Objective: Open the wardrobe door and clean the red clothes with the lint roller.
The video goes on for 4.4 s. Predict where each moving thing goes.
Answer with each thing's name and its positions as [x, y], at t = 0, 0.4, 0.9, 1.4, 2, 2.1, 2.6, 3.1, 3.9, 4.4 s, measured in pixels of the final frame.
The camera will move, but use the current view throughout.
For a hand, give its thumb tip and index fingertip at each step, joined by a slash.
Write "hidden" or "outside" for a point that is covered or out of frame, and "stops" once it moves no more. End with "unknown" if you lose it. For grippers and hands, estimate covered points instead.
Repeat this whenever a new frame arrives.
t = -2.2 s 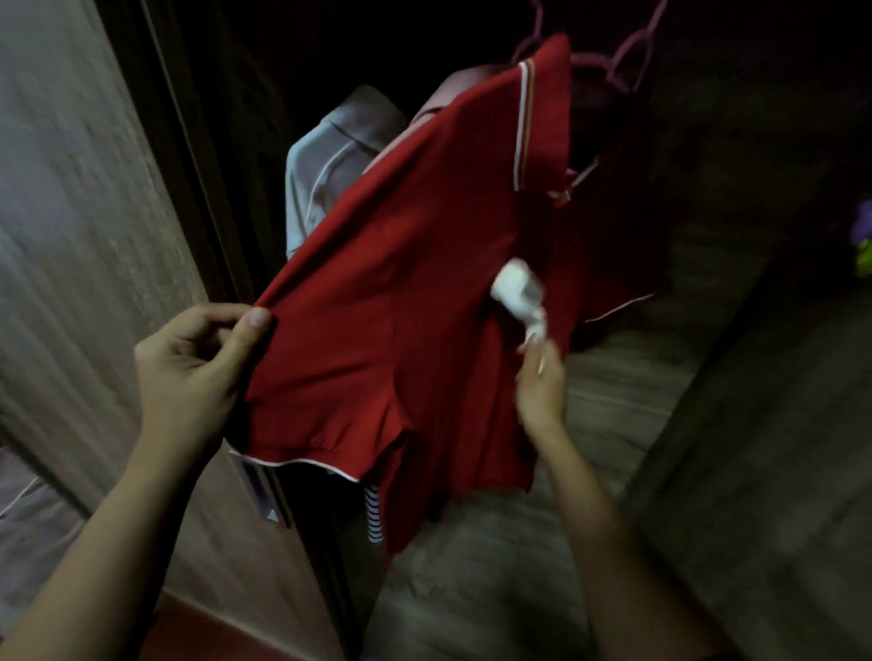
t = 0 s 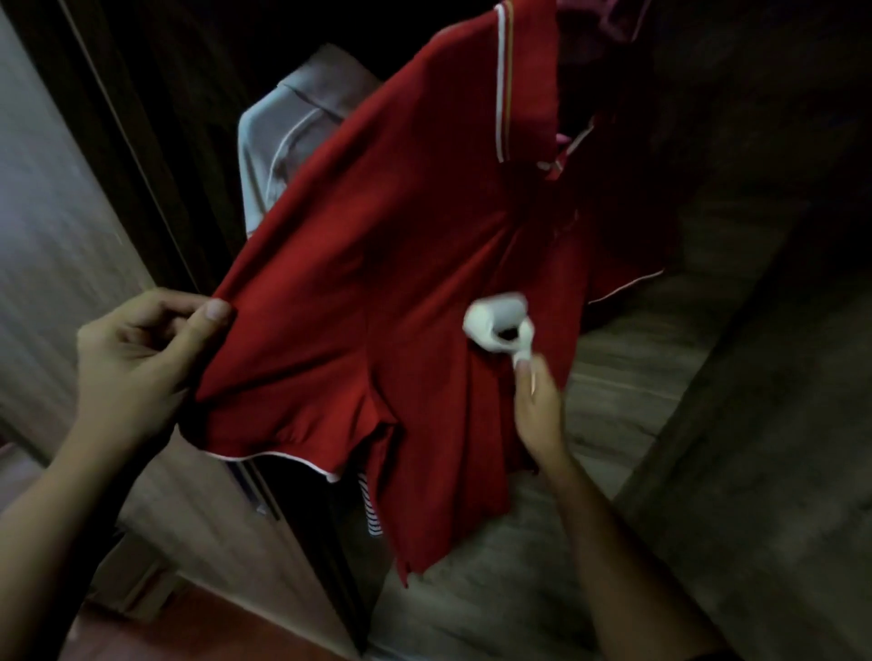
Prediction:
white lint roller: [501, 327] [477, 432] [422, 395] [457, 278] [482, 198] [488, 208] [542, 257] [474, 367] [446, 460] [523, 347]
red polo shirt with white trim: [429, 279] [433, 271] [429, 277] [420, 276] [416, 280] [419, 278] [425, 275] [431, 270] [440, 267] [450, 286]
left hand: [212, 295]/[223, 307] [217, 299]/[226, 309] [216, 300]/[225, 311] [215, 302]/[226, 312] [225, 301]/[231, 314] [228, 301]/[233, 316] [219, 303]/[230, 314] [227, 304]/[237, 315] [230, 302]/[239, 317] [249, 316]/[255, 330]
right hand: [518, 373]/[503, 387] [494, 439]/[489, 446] [433, 428]/[437, 437] [491, 319]/[480, 335] [502, 277]/[477, 299] [500, 283]/[476, 305] [543, 307]/[519, 325] [488, 401]/[479, 415] [455, 481]/[465, 486] [554, 418]/[540, 417]

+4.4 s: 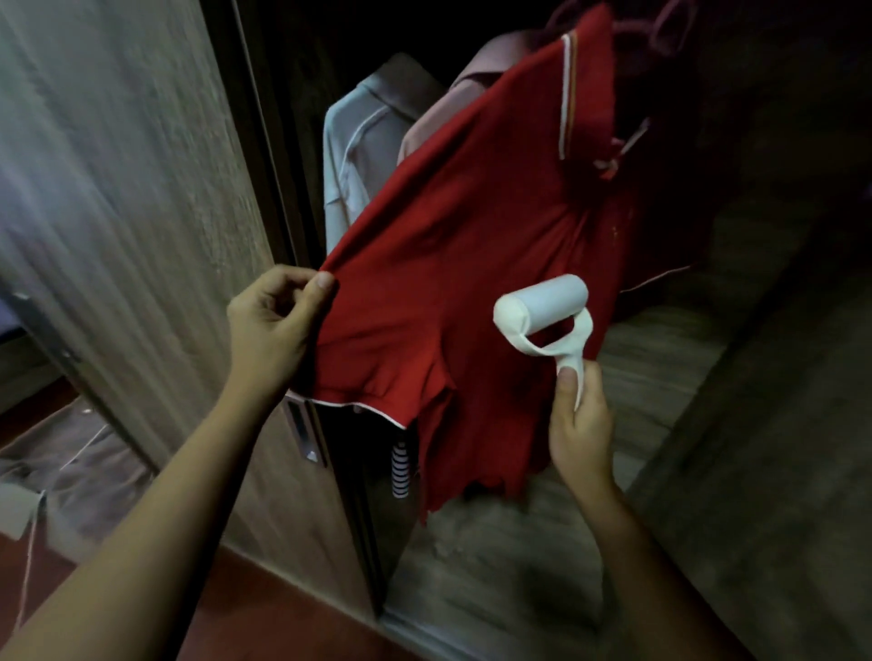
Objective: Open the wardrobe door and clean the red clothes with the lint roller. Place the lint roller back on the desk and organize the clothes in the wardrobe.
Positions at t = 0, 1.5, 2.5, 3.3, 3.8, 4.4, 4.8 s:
red polo shirt with white trim: [484, 266] hidden hidden [560, 306] stops

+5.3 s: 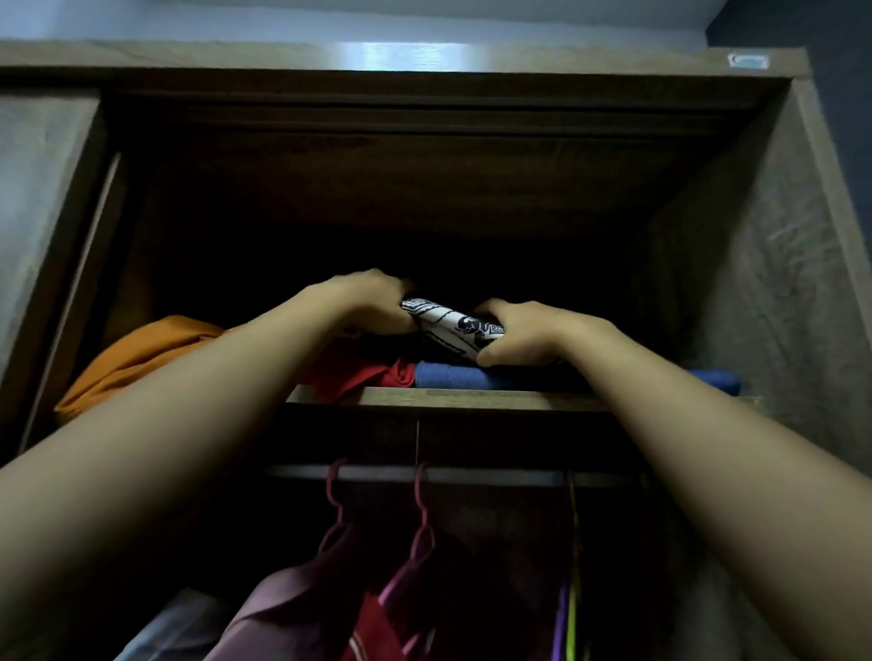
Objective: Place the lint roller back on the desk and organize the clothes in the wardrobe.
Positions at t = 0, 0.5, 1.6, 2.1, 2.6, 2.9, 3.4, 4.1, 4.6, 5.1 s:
black and white patterned garment: [452, 327] [459, 316] [563, 352] [579, 345] [602, 353] [601, 351] [587, 358] stops
red polo shirt with yellow trim: [354, 373] [354, 373] hidden [343, 365] [382, 323] [382, 274] [315, 164] outside hidden hidden
left hand: [418, 325]/[418, 300] [416, 303]/[429, 282] [469, 350]/[539, 340] [390, 368]/[409, 284] [383, 302]/[406, 274] [371, 209]/[398, 173] [220, 11]/outside unknown
right hand: [474, 359]/[475, 307] [486, 337]/[479, 306] [668, 353]/[611, 343] [501, 415]/[492, 307] [463, 420]/[454, 333] [461, 414]/[456, 332] [425, 412]/[512, 269] outside outside outside

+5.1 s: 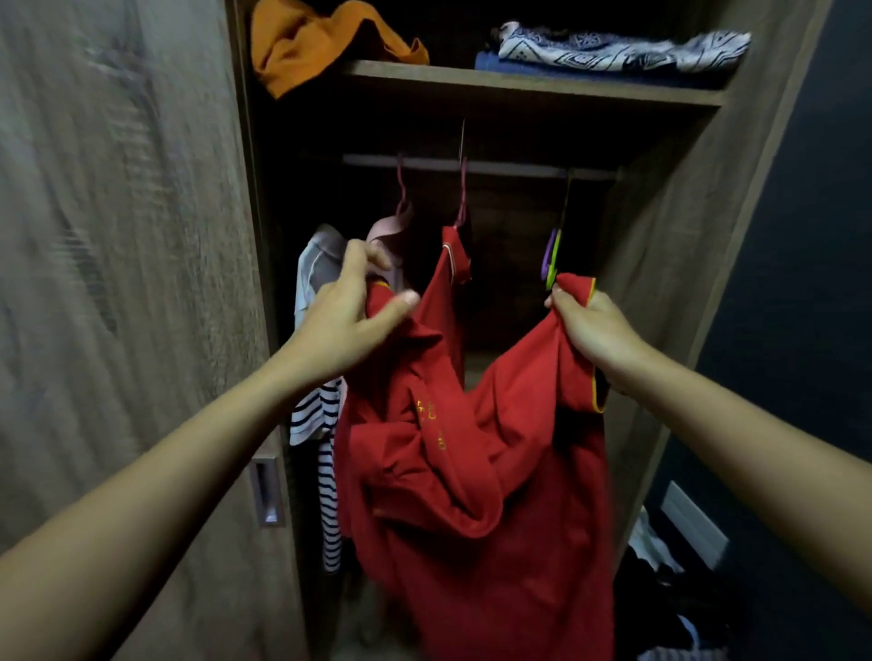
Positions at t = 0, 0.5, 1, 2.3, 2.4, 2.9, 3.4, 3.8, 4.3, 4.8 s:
red polo shirt with yellow trim: [484, 484] [469, 477] [468, 490] [434, 481] [435, 488] [589, 447] [628, 404] [618, 402] [609, 385] [597, 434]
purple plastic hanger: [549, 253] [549, 253] [549, 253] [549, 253] [549, 253] [549, 253] [554, 236] [551, 248] [541, 220] [465, 307]
left hand: [423, 310]/[401, 278] [411, 313]/[405, 292] [421, 290]/[415, 277] [333, 342]/[357, 329] [351, 345]/[372, 333] [505, 280]/[503, 269] [563, 224]/[541, 237] [552, 225]/[548, 232] [538, 219]/[530, 214] [446, 307]/[436, 317]
right hand: [556, 281]/[548, 305] [571, 281]/[562, 307] [507, 307]/[529, 282] [563, 361]/[519, 345] [567, 374]/[523, 357] [618, 306]/[583, 297] [645, 307]/[635, 287] [639, 307]/[625, 284] [644, 291]/[617, 270] [634, 325]/[610, 303]

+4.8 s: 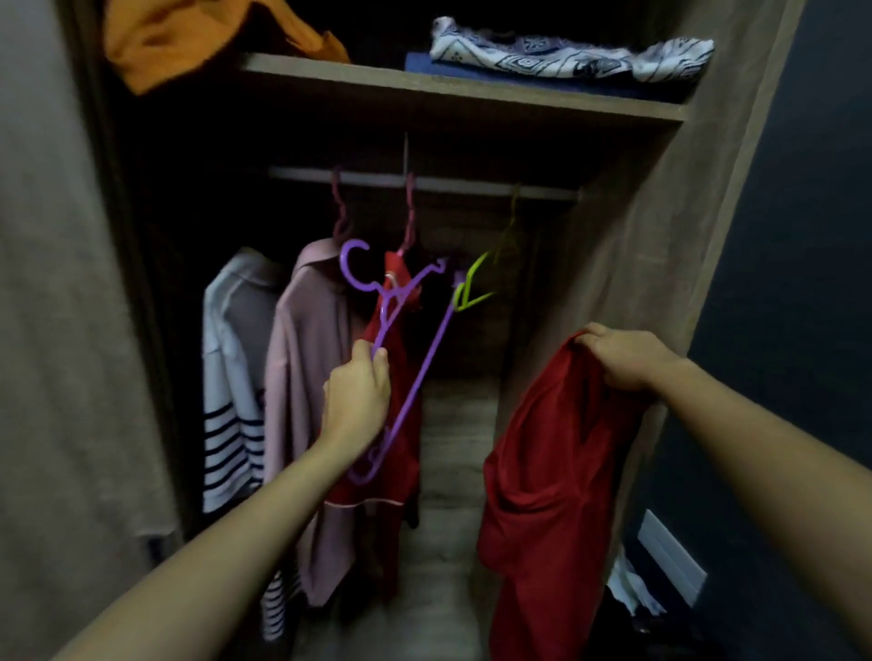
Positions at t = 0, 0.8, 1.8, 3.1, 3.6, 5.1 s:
red polo shirt with white trim: [388, 429] [388, 429] [388, 429] [388, 429] [388, 429] [389, 361]
red polo shirt with yellow trim: [559, 491] [439, 652] outside [375, 625] [408, 511] [475, 361]
purple plastic hanger: [402, 348] [384, 456] [420, 481] [430, 397] [474, 317] [468, 222]
left hand: [378, 349]/[368, 359] [324, 452]/[316, 457] [294, 544]/[335, 470] [339, 414]/[329, 409] [413, 340]/[391, 322] [404, 266]/[383, 262]
right hand: [598, 365]/[573, 337] [404, 433]/[429, 402] [452, 448]/[480, 443] [494, 389]/[490, 356] [429, 340]/[421, 351] [464, 246]/[467, 251]

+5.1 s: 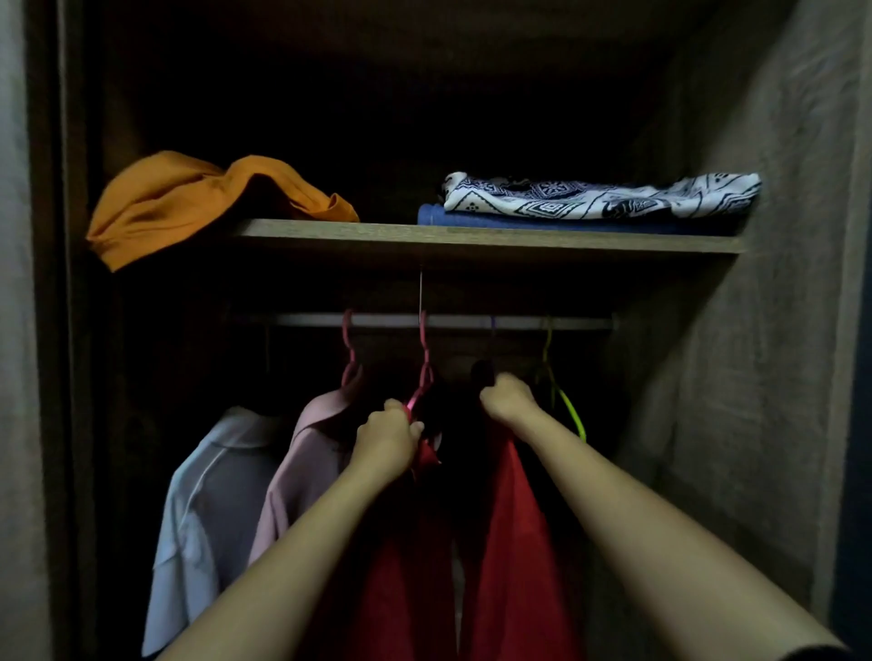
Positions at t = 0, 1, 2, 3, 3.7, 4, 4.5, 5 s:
red polo shirt with white trim: [402, 545] [387, 484] stops
red polo shirt with yellow trim: [518, 559] [507, 473] stops
orange long-sleeved shirt: [191, 202] [204, 190] [218, 187] outside hidden outside outside outside
left hand: [418, 419]/[394, 413] [320, 197]/[289, 187] [289, 181]/[297, 168] [84, 479]/[169, 432] [46, 561]/[77, 573] outside outside [545, 656]/[570, 599]
right hand: [488, 390]/[492, 393] [427, 296]/[450, 205] [349, 342]/[378, 86] [375, 335]/[357, 366] [364, 402]/[382, 468] [369, 561]/[379, 536] [678, 628]/[603, 645] [739, 563]/[683, 525]

